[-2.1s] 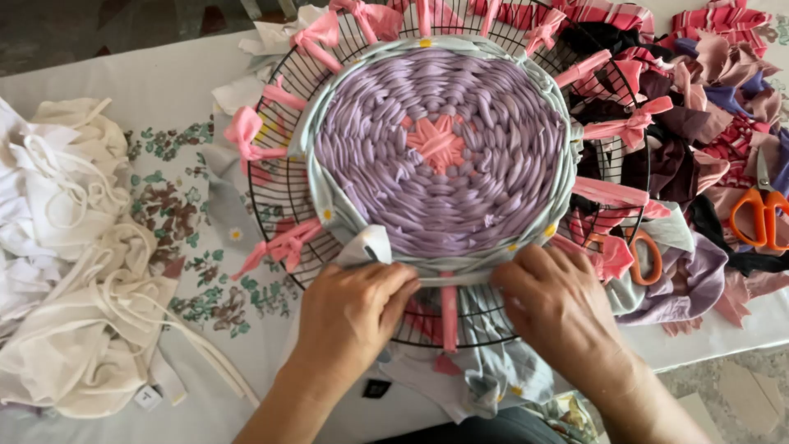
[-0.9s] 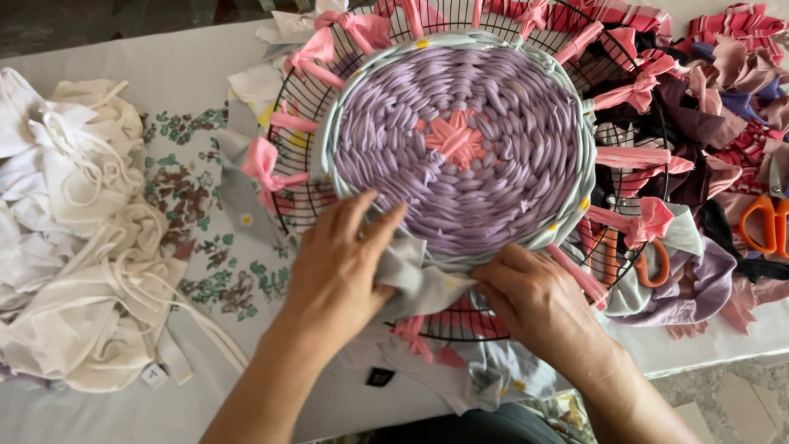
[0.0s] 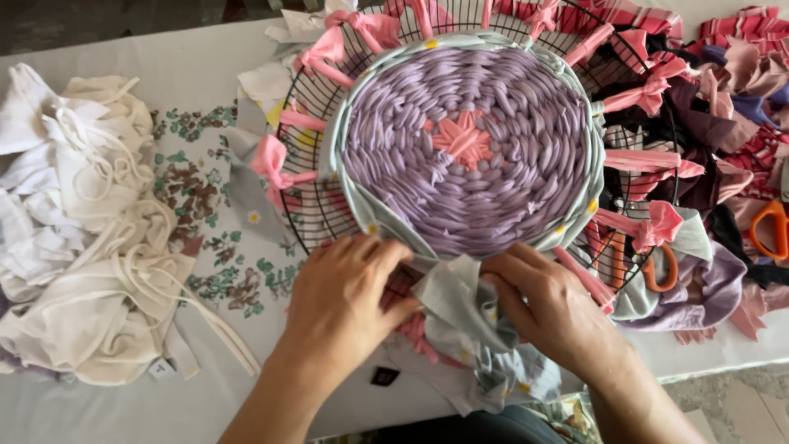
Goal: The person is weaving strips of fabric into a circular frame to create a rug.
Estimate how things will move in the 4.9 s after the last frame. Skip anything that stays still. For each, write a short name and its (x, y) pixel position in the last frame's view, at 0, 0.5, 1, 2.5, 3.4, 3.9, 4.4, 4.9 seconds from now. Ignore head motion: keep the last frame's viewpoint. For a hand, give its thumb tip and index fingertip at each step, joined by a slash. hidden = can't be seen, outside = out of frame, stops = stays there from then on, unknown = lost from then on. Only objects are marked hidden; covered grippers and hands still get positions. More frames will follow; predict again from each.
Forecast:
pale blue daisy-print fabric strip: (462, 306) (445, 271) (367, 269) (451, 290) (457, 298) (447, 285) (460, 295) (453, 321)
left hand: (413, 300)/(402, 260) (410, 308)/(431, 268) (354, 266)/(348, 263) (414, 326)/(399, 318) (409, 329)/(393, 328) (389, 281)/(397, 273) (421, 302)/(422, 299) (448, 354)/(427, 332)
right hand: (494, 285)/(484, 281) (449, 297)/(457, 301) (520, 272)/(503, 256) (488, 288)/(489, 284) (492, 312)/(494, 307) (473, 277)/(479, 276) (525, 295)/(522, 277) (505, 314)/(524, 275)

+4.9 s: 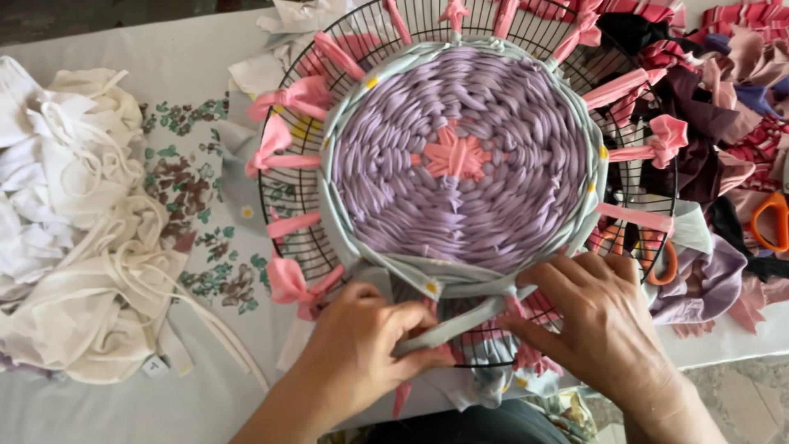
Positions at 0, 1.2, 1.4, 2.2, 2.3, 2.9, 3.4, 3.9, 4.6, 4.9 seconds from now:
pale blue daisy-print fabric strip: (450, 327) (456, 341) (405, 341) (570, 279) (564, 276) (474, 268) (425, 289) (438, 277) (442, 280) (429, 292)
left hand: (445, 360)/(424, 338) (459, 358)/(445, 345) (384, 383)/(381, 363) (398, 296)/(396, 295) (406, 296)/(400, 298) (396, 293)/(400, 282) (361, 283)/(363, 278) (335, 269)/(351, 252) (352, 284)/(356, 267) (416, 330)/(412, 313)
right hand: (503, 319)/(521, 279) (485, 348)/(469, 310) (484, 336)/(476, 316) (565, 258)/(632, 229) (552, 243)/(611, 241) (444, 303)/(448, 302) (482, 311)/(464, 287) (508, 282)/(505, 266) (503, 314)/(501, 272) (562, 276)/(554, 243)

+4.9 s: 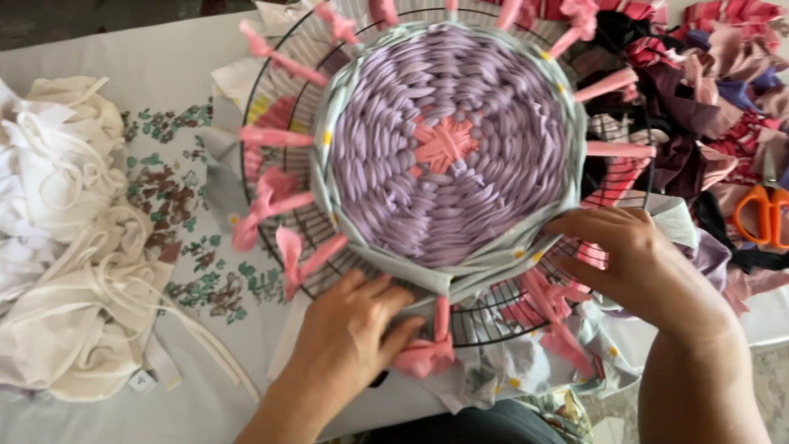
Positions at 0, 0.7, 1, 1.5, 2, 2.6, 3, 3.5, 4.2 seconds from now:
round wire frame with woven rug: (444, 144) (448, 149) (453, 152) (448, 148) (446, 151) (417, 110) (420, 112) stops
pale blue daisy-print fabric strip: (425, 284) (386, 318) (391, 300) (402, 298) (336, 285) (330, 251) (324, 249) stops
left hand: (413, 322)/(409, 305) (360, 345)/(378, 268) (328, 333)/(333, 304) (353, 264)/(329, 224) (459, 308)/(455, 285) (451, 260)/(425, 258) (440, 255)/(427, 253) (424, 242)/(422, 245) (427, 249)/(425, 249)
right hand: (557, 266)/(549, 234) (554, 297)/(553, 278) (592, 252)/(599, 226) (551, 289)/(538, 263) (590, 256)/(609, 222) (568, 184)/(578, 152) (564, 173)/(561, 161) (559, 176)/(563, 163) (569, 195)/(561, 175)

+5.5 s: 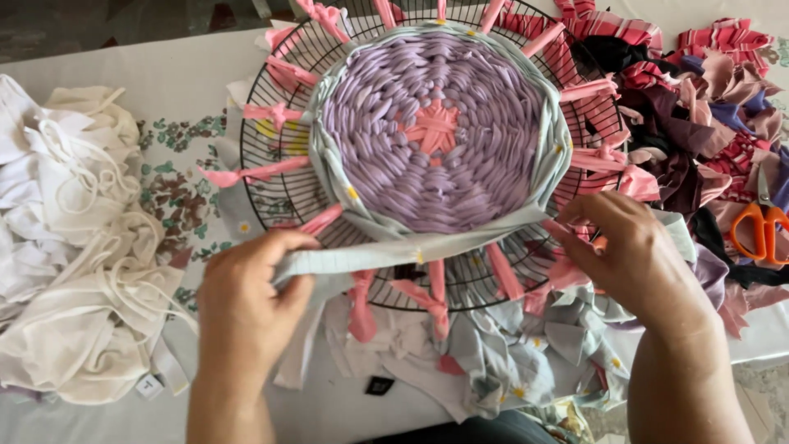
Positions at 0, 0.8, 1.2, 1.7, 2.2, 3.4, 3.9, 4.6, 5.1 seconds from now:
round wire frame with woven rug: (433, 128) (429, 129) (428, 128) (437, 123) (434, 126) (431, 128) (432, 128) (432, 136) (431, 145)
pale blue daisy-print fabric strip: (370, 255) (570, 215) (411, 298) (430, 277) (439, 274) (465, 263) (475, 270) (483, 260) (497, 262)
left hand: (304, 261)/(312, 247) (434, 254)/(432, 224) (445, 315)/(441, 228) (433, 295)/(425, 260) (422, 285)/(415, 252) (424, 275)/(419, 272) (408, 283)/(403, 288) (413, 305)/(430, 279) (454, 306)/(452, 281)
right hand: (551, 235)/(569, 228) (567, 206)/(638, 191) (396, 325)/(420, 310) (469, 277)/(460, 264) (464, 288)/(455, 263) (518, 260)/(508, 240) (522, 254)/(520, 248) (527, 246)/(529, 225) (538, 259)/(529, 236)

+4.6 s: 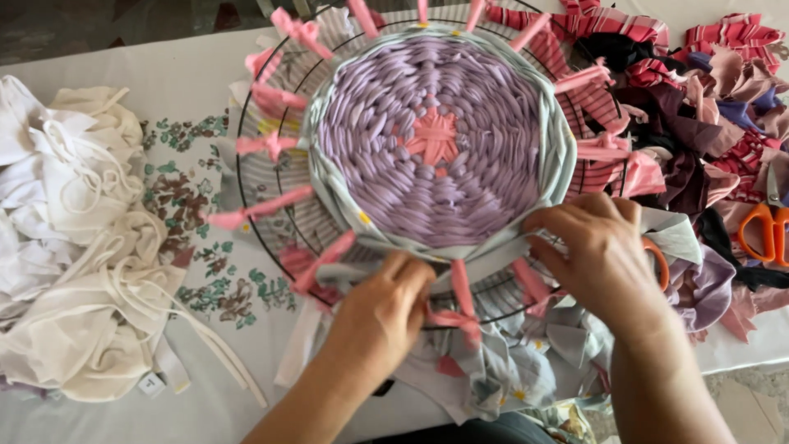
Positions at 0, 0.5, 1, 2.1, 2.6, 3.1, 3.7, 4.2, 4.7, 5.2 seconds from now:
round wire frame with woven rug: (433, 137) (432, 146) (432, 145) (428, 139) (432, 143) (455, 154) (446, 212) (435, 198) (445, 201) (455, 164)
pale blue daisy-print fabric strip: (483, 263) (497, 265) (487, 265) (482, 265) (454, 277) (433, 298) (471, 352) (673, 284) (607, 358) (462, 332)
left hand: (412, 307)/(430, 281) (453, 309)/(452, 283) (428, 297)/(429, 292) (435, 289)/(433, 281) (440, 302)/(437, 278) (387, 315)/(377, 295) (480, 406)/(478, 283) (454, 345)/(449, 308) (522, 395)/(543, 345) outside/(431, 368)
right hand: (528, 248)/(530, 228) (538, 262)/(530, 239) (533, 258)/(543, 253) (528, 259)/(531, 249) (479, 295)/(503, 271) (571, 268)/(614, 251) (539, 425)/(545, 336) (757, 249)/outside (652, 395)/(654, 358) (570, 293)/(553, 265)

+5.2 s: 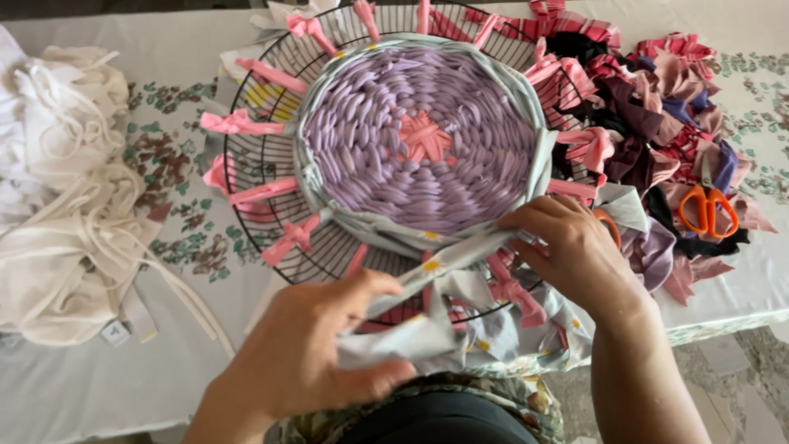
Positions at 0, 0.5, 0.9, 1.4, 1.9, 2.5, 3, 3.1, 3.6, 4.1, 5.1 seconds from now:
pale blue daisy-print fabric strip: (425, 271) (373, 257) (352, 266) (609, 263) (491, 303) (495, 300) (490, 300) (493, 287) (500, 250) (488, 222) (354, 301)
left hand: (404, 370)/(397, 294) (485, 256)/(488, 249) (464, 245)/(466, 236) (455, 253)/(466, 255) (452, 264)/(451, 264) (465, 273)/(489, 228) (471, 252)/(484, 254) (482, 254)/(483, 252) (491, 256)/(479, 238) (497, 223)/(497, 230) (264, 327)/(268, 335)
right hand: (519, 251)/(504, 225) (504, 252)/(508, 245) (443, 335)/(445, 317) outside/(728, 214) (534, 248)/(524, 238) (496, 265)/(500, 255) (518, 236)/(517, 209) (515, 238)/(513, 194) (522, 203)/(543, 139) (528, 232)/(527, 219) (508, 241)/(497, 220)

